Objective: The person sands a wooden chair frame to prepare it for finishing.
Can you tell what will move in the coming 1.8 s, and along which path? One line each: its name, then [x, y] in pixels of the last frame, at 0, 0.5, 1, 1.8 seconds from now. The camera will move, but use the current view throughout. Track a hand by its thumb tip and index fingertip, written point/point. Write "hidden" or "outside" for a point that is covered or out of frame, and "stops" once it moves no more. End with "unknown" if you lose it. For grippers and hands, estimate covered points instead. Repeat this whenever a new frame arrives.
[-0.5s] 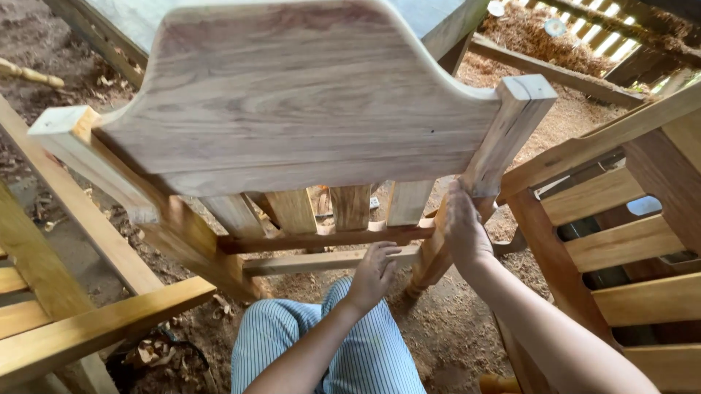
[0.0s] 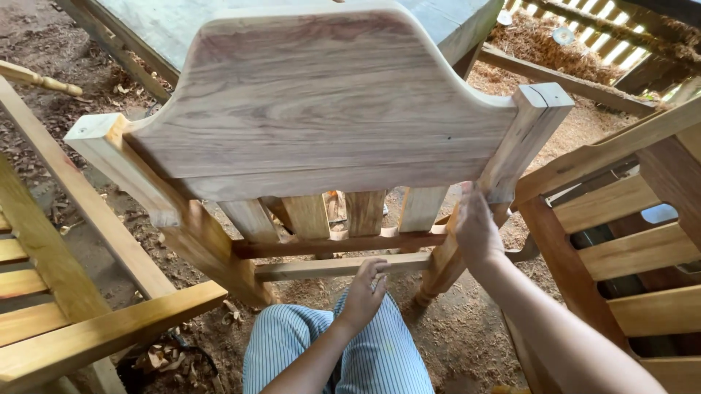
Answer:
small dark piece of sandpaper: [464, 188] [462, 188] [429, 265] [377, 228]
left hand: [385, 278]/[387, 265] [368, 280]/[371, 267] [377, 280]/[379, 271] [379, 226]/[379, 222]
right hand: [473, 232]/[465, 200] [460, 228]/[460, 207] [437, 270]/[432, 260] [411, 229]/[424, 214]

